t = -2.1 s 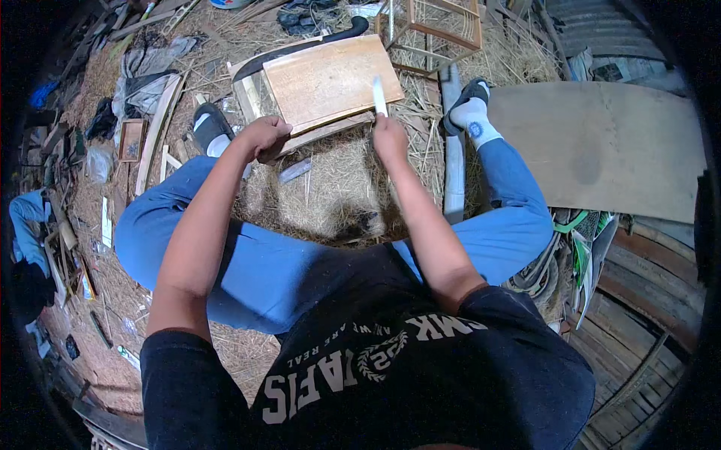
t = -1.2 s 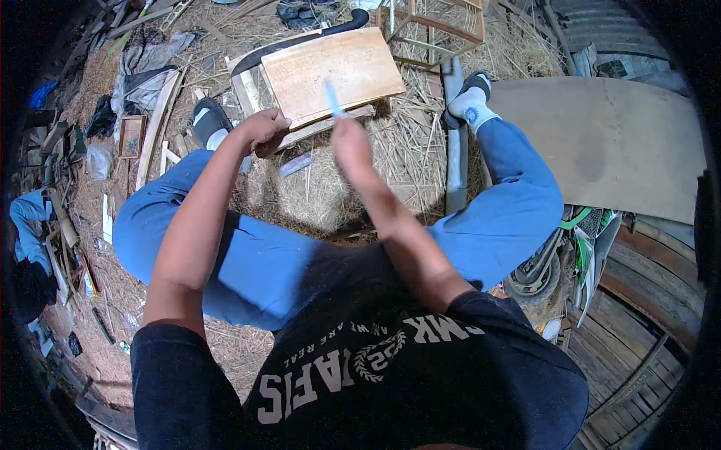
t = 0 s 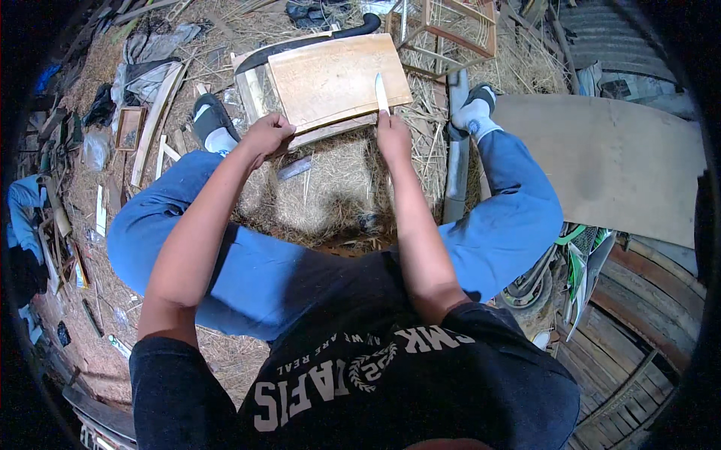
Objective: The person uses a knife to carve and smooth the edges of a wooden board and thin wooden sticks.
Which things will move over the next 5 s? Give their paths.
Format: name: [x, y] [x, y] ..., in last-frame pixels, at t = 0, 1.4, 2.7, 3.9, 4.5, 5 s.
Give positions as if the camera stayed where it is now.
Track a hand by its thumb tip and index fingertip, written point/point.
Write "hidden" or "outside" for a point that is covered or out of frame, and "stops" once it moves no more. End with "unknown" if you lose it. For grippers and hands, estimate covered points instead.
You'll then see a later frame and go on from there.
black-handled knife: [383, 102] [338, 110] [348, 105] [372, 108] [397, 100] [315, 118]
right hand: [384, 111]/[382, 123] [341, 121]/[339, 135] [350, 118]/[347, 130] [380, 115]/[376, 127] [397, 110]/[389, 123] [326, 127]/[334, 133]

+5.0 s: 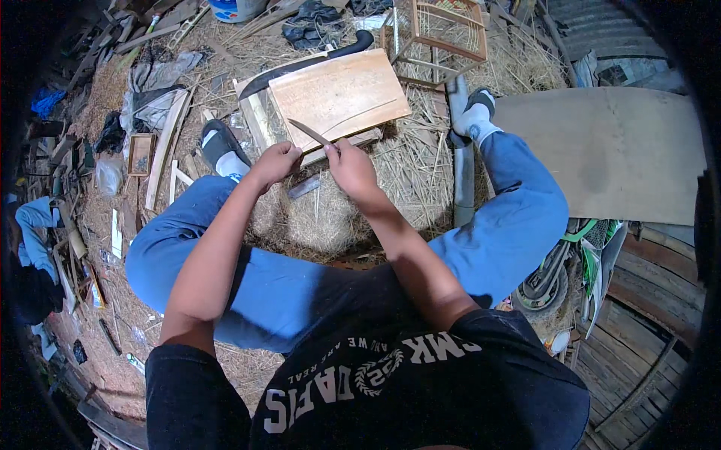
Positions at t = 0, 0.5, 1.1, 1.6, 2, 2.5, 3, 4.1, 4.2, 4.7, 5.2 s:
black-handled knife: [318, 137] [360, 119] [364, 119] [365, 121] [391, 110] [400, 108] [435, 114] outside outside outside outside
thin wooden stick: [347, 119] [349, 122] [347, 120] [347, 123] [354, 120] [352, 122] [355, 120] outside outside outside outside
left hand: [302, 148]/[299, 161] [303, 146]/[294, 161] [304, 145]/[294, 159] [305, 147]/[295, 159] [307, 146]/[296, 159] [300, 145]/[288, 157] [305, 140]/[292, 153] [401, 4]/[392, 26] outside/[397, 19] outside/[404, 10] outside/[399, 16]
right hand: [329, 145]/[338, 150] [357, 133]/[361, 147] [366, 132]/[372, 148] [382, 130]/[389, 147] [388, 125]/[393, 141] [394, 122]/[402, 141] [438, 118]/[437, 133] outside outside outside outside

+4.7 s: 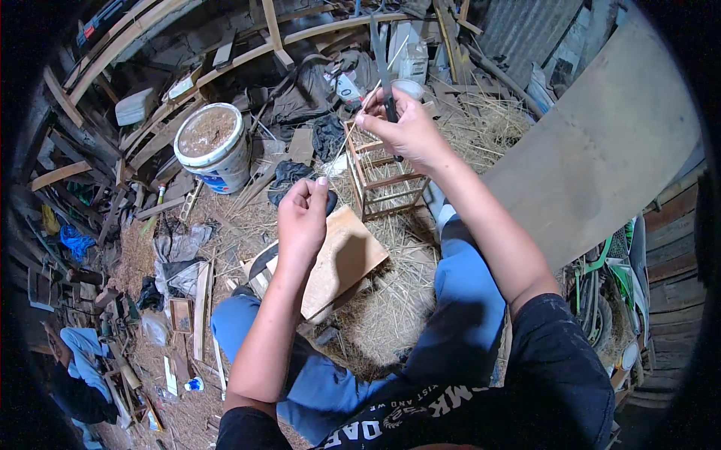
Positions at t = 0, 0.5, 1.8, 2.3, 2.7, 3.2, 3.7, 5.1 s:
black-handled knife: [384, 77] [372, 95] [345, 117] [346, 128] [330, 189] [290, 228] [297, 227] [330, 186]
thin wooden stick: [362, 112] [358, 116] [337, 145] [325, 162] [306, 173] [305, 165] [312, 167] [311, 192]
left hand: [324, 179]/[325, 201] [324, 183]/[328, 202] [311, 203]/[308, 211] [295, 223]/[289, 229] [295, 237]/[301, 238] [291, 237]/[298, 231] [296, 233]/[305, 244] [301, 240]/[304, 250]
right hand: [360, 119]/[367, 113] [352, 126]/[360, 115] [328, 164]/[334, 154] [316, 179]/[322, 164] [315, 202]/[318, 192] [309, 233]/[321, 220] [317, 224]/[332, 210] [340, 188]/[353, 180]

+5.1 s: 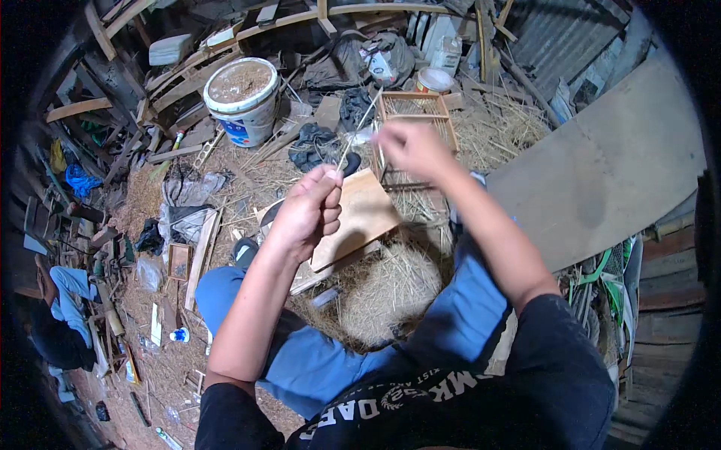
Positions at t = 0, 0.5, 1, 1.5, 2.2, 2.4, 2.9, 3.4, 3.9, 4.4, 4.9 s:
black-handled knife: [367, 136] [375, 137] [387, 93] [396, 83] [389, 94] [387, 97] [382, 99] [385, 101] [385, 99] [378, 100] [380, 100]
thin wooden stick: [356, 130] [359, 143] [339, 138] [324, 116] [326, 123] [330, 125] [338, 130] [343, 130] [341, 125] [348, 128] [342, 135]
left hand: [337, 174]/[338, 184] [336, 179]/[338, 188] [283, 154]/[321, 127] [314, 133]/[320, 121] [297, 123]/[308, 118] [295, 122]/[308, 119] [299, 122]/[312, 112] [304, 124]/[315, 110] [309, 125]/[317, 111] [319, 126]/[328, 115] [319, 127]/[329, 118]
right hand: [378, 138]/[387, 136] [364, 145]/[360, 129] [372, 122]/[373, 119] [375, 115]/[377, 117] [363, 124]/[362, 124] [362, 126]/[360, 126] [364, 132]/[362, 131] [367, 130]/[366, 130] [368, 130]/[367, 130] [361, 132]/[358, 131] [361, 137]/[357, 133]

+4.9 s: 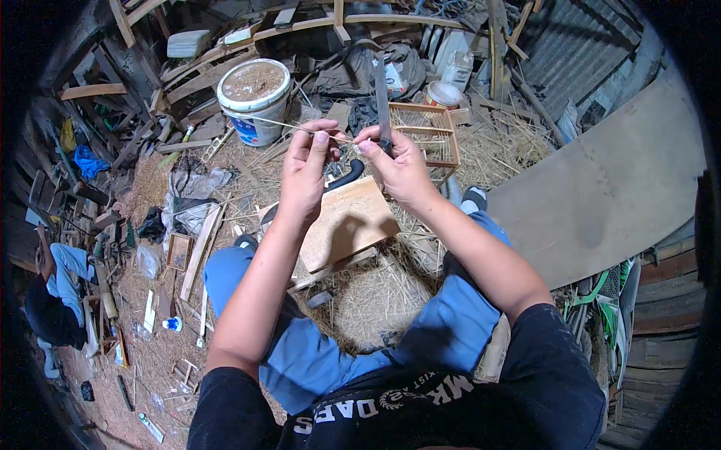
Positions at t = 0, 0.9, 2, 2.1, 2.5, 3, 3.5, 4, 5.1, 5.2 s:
black-handled knife: [383, 110] [393, 105] [439, 172] [424, 187] [345, 247] [317, 257] stops
thin wooden stick: [345, 141] [350, 131] [332, 231] [334, 236] [342, 242] [345, 248] stops
left hand: [323, 132]/[334, 124] [280, 136]/[284, 133] [285, 254]/[287, 253] [290, 261]/[291, 260] [305, 261]/[306, 264] stops
right hand: [362, 144]/[359, 141] [375, 133]/[373, 133] [428, 181]/[432, 173] [419, 197]/[421, 187] [359, 265]/[355, 247] [332, 275]/[322, 257] stops

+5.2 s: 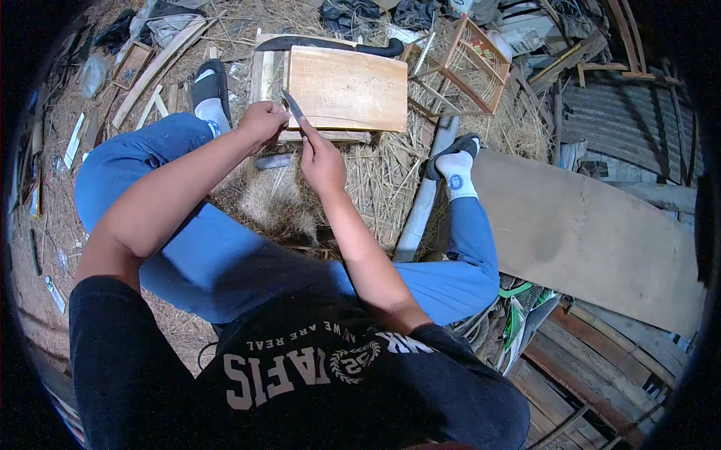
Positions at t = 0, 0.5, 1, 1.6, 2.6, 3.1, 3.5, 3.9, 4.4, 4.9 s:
black-handled knife: [297, 115] [354, 118] [361, 118] [328, 115] [342, 117] [331, 118] [423, 155] [308, 113] [389, 126] [409, 131]
right hand: [308, 142]/[305, 121] [353, 142]/[355, 126] [357, 141]/[361, 126] [330, 140]/[331, 122] [344, 142]/[345, 127] [344, 143]/[346, 129] [411, 160]/[415, 151] [314, 139]/[311, 121] [380, 146]/[385, 132] [395, 142]/[401, 132]

